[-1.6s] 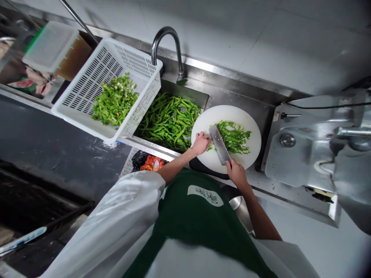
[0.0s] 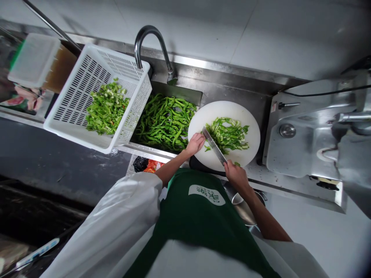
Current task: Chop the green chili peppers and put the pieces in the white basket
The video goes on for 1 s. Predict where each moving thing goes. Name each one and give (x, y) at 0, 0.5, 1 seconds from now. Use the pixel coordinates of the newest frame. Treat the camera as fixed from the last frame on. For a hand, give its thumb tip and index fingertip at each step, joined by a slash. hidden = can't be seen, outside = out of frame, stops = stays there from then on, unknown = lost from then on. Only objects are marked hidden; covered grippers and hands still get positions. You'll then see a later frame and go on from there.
steel cleaver: (215, 148) (214, 142) (210, 140)
right hand: (225, 165)/(227, 167) (223, 158)/(225, 160) (220, 156)/(223, 158)

